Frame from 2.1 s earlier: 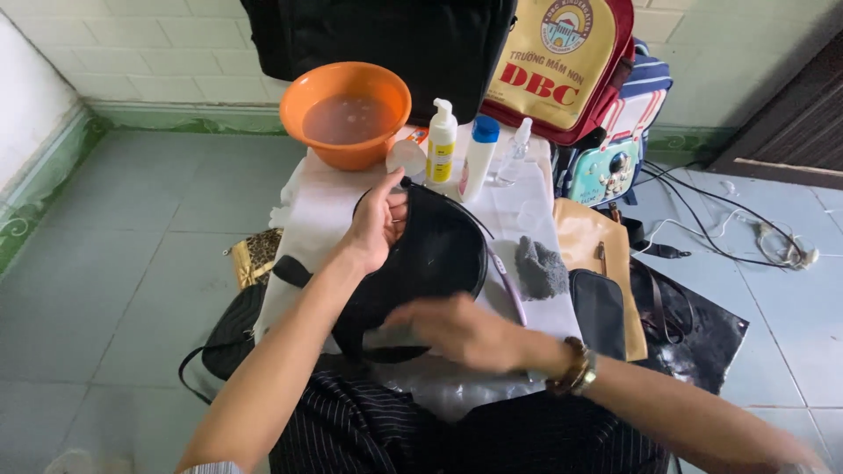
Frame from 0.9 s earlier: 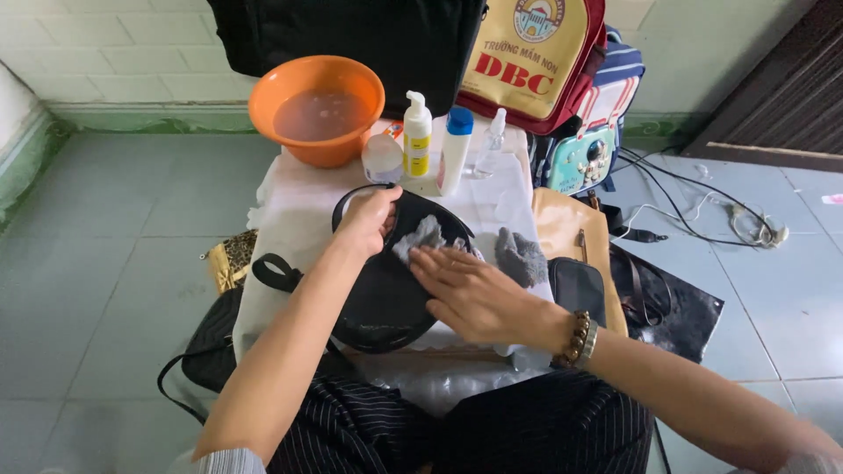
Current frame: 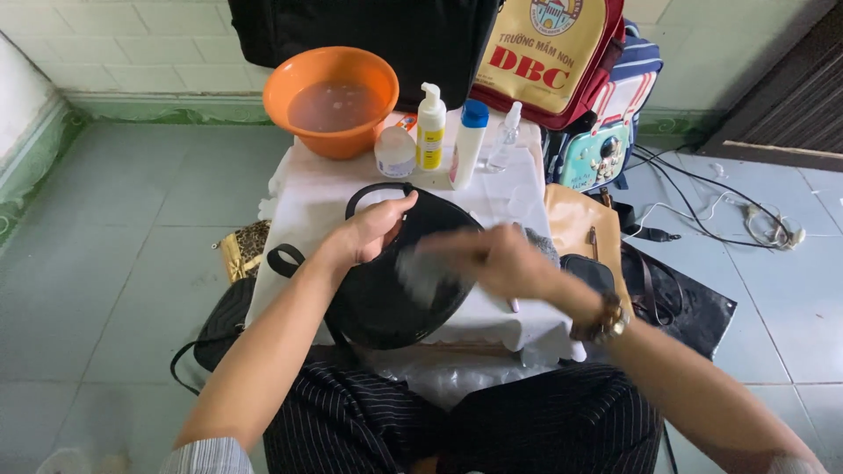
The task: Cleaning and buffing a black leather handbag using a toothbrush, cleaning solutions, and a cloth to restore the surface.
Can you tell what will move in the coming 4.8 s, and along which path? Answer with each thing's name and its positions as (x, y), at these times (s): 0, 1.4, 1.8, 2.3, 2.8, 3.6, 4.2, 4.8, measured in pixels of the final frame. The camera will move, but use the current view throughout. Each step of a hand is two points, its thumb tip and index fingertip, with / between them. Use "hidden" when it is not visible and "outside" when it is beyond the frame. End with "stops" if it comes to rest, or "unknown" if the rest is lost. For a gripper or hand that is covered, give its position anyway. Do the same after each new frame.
black leather handbag: (395, 279) (404, 270) (396, 287) (396, 297) (422, 263) (412, 266) (404, 279) (406, 264)
thin light grey wiping cloth: (421, 273) (382, 348) (432, 236) (404, 256) (336, 254) (374, 311) (443, 230) (362, 317)
left hand: (406, 196)/(415, 212) (296, 303)/(286, 299) (321, 255)/(320, 272) (301, 269)/(342, 265) (325, 262)/(324, 240) (297, 298)/(329, 291) (290, 308)/(323, 292) (285, 319)/(316, 306)
right hand: (455, 266)/(425, 250) (411, 356)/(390, 345) (456, 233)/(435, 215) (418, 274)/(394, 258) (370, 286)/(338, 273) (356, 368)/(343, 322) (456, 263)/(438, 237) (355, 375)/(336, 333)

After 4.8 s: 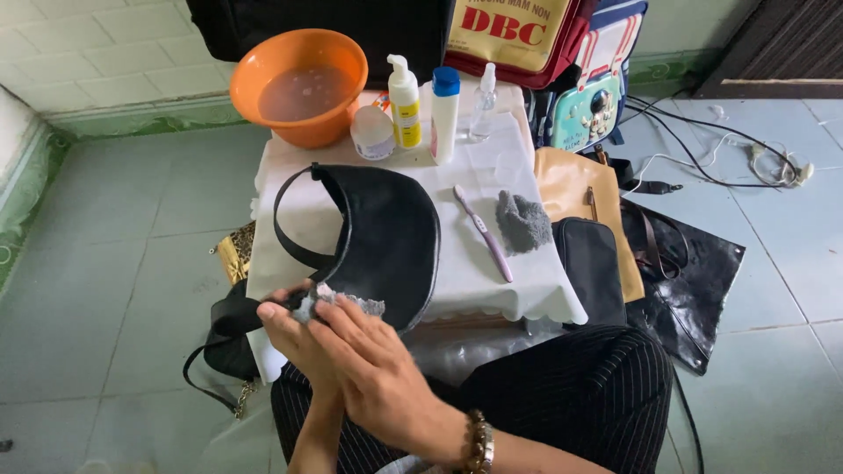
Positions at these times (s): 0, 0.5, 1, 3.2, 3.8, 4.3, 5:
black leather handbag: (383, 246) (369, 267) (353, 257) (365, 248) (370, 251) (373, 246) (377, 242)
thin light grey wiping cloth: (336, 304) (380, 217) (370, 254) (356, 307) (356, 307) (356, 307) (349, 297)
left hand: (262, 314)/(297, 298) (258, 302)/(294, 282) (244, 291)/(283, 277) (265, 307)/(266, 272) (260, 291)/(284, 296) (287, 284)/(286, 274) (270, 279)/(277, 259)
right hand: (335, 363)/(310, 324) (396, 241)/(387, 204) (361, 295)/(355, 251) unknown

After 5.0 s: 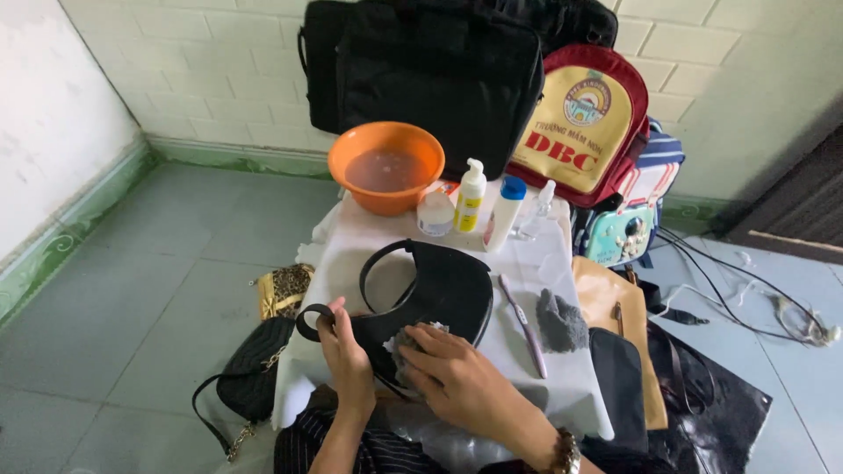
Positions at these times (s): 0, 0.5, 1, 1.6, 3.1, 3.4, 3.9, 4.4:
black leather handbag: (436, 307) (428, 331) (441, 304) (446, 307) (433, 319) (448, 313) (453, 315) (436, 318)
thin light grey wiping cloth: (411, 349) (436, 268) (385, 373) (412, 326) (457, 319) (412, 344) (398, 341) (488, 333)
left hand: (341, 318)/(346, 302) (346, 311)/(353, 313) (340, 317)/(351, 319) (342, 313)/(357, 312) (333, 314)/(356, 321) (343, 317)/(361, 322) (334, 325)/(361, 326) (341, 308)/(366, 314)
right hand: (416, 377)/(401, 348) (454, 267)/(446, 245) (418, 373)/(394, 350) (412, 367)/(389, 333) (462, 382)/(451, 326) (372, 410)/(374, 341) (384, 404)/(372, 380) (494, 370)/(488, 369)

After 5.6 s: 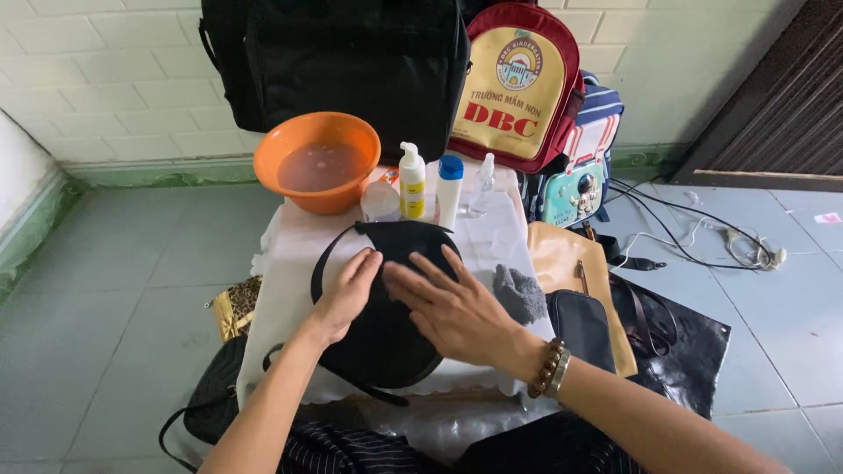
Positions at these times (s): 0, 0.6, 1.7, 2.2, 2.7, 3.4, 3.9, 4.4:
black leather handbag: (386, 316) (406, 292) (385, 280) (374, 280) (382, 266) (379, 285) (371, 283) (388, 281)
thin light grey wiping cloth: (398, 286) (377, 270) (395, 293) (425, 246) (398, 262) (360, 365) (428, 299) (349, 401)
left hand: (376, 254)/(383, 271) (342, 243)/(377, 257) (313, 240)/(356, 223) (320, 245)/(350, 236) (322, 245)/(365, 248) (310, 248)/(347, 251) (322, 226)/(335, 219) (332, 229)/(354, 238)
right hand: (416, 313)/(393, 282) (365, 329)/(356, 286) (372, 353)/(386, 300) (402, 302)/(419, 257) (373, 327)/(392, 276) (354, 425)/(355, 384) (435, 317)/(422, 292) (363, 410)/(347, 389)

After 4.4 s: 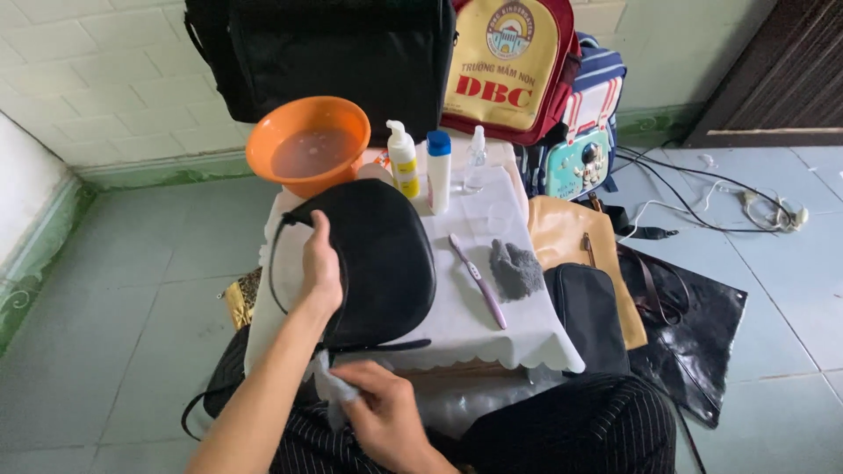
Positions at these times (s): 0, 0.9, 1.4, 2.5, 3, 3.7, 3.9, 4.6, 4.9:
thin light grey wiping cloth: (335, 386) (390, 276) (313, 153) (297, 159) (293, 158) (299, 151) (279, 130) stops
left hand: (314, 214)/(341, 222) (395, 265)/(400, 240) (301, 146)/(302, 146) (287, 146)/(305, 144) (277, 149)/(292, 147) (268, 142)/(279, 146) (250, 109)/(260, 114) (267, 98)/(267, 96) (246, 121)/(244, 107)
right hand: (348, 394)/(331, 375) (398, 269)/(396, 271) (345, 182)/(335, 166) (298, 156)/(304, 148) (313, 148)/(314, 150) (322, 131)/(322, 132) (295, 105)/(291, 112) (284, 114)/(274, 101) (289, 126)/(290, 122)

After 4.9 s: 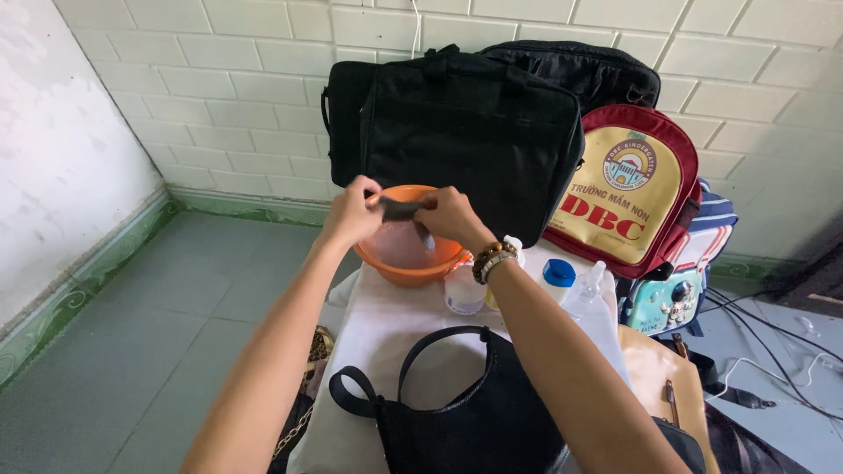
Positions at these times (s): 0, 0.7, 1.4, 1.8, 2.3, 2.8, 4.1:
thin light grey wiping cloth: (404, 215) (400, 209) (419, 226) (412, 199) (409, 224) (422, 216) (398, 211)
left hand: (381, 207)/(381, 193) (409, 204)/(410, 218) (407, 215)/(405, 223) (405, 205)/(405, 223) (419, 234)/(403, 243) (410, 194)/(408, 206) (393, 208)/(394, 218)
right hand: (416, 217)/(415, 213) (430, 230)/(405, 191) (426, 224)/(428, 223) (415, 223)/(416, 180) (417, 216)/(420, 216) (417, 218)/(424, 231) (414, 216)/(424, 180)

